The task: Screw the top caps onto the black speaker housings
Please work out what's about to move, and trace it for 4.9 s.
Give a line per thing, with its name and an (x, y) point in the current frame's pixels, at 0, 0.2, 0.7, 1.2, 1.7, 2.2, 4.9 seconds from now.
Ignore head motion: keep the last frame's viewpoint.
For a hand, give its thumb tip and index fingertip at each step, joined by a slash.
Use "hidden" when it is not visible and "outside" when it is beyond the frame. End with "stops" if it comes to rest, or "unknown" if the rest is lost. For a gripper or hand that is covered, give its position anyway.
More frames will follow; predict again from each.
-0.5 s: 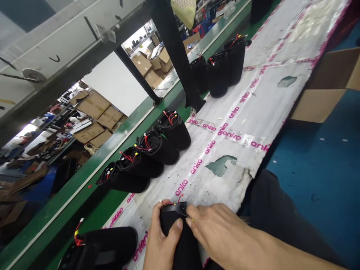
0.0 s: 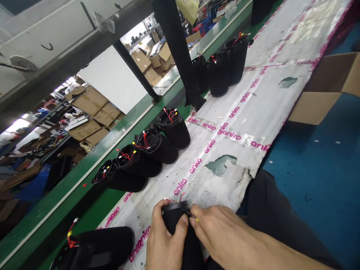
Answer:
black speaker housing with wires: (182, 236) (184, 234) (156, 223) (157, 232) (160, 233) (161, 233) (187, 118)
black and yellow hand tool: (192, 217) (193, 215) hidden hidden hidden hidden (180, 100)
left hand: (181, 214)/(169, 202) (181, 214)/(171, 203) (145, 226)/(115, 204) (143, 240)/(119, 215) (148, 241)/(125, 216) (151, 239)/(129, 215) unknown
right hand: (200, 227)/(196, 232) (202, 228)/(196, 229) (173, 223)/(170, 230) (180, 227)/(169, 241) (179, 227)/(170, 241) (190, 228)/(178, 237) (175, 107)/(179, 103)

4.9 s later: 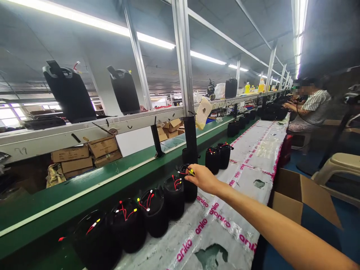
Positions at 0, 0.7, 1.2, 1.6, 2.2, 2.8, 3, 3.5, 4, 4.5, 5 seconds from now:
black speaker housing with strap: (212, 160) (212, 158) (216, 159) (210, 257) outside outside outside outside outside outside outside
black and yellow hand tool: (190, 172) (214, 142) (219, 153) (250, 242) (210, 265) hidden hidden hidden outside outside outside
right hand: (185, 176)/(188, 174) (209, 146)/(211, 144) (216, 157)/(218, 156) (234, 249)/(228, 236) outside/(196, 257) outside outside outside outside outside outside

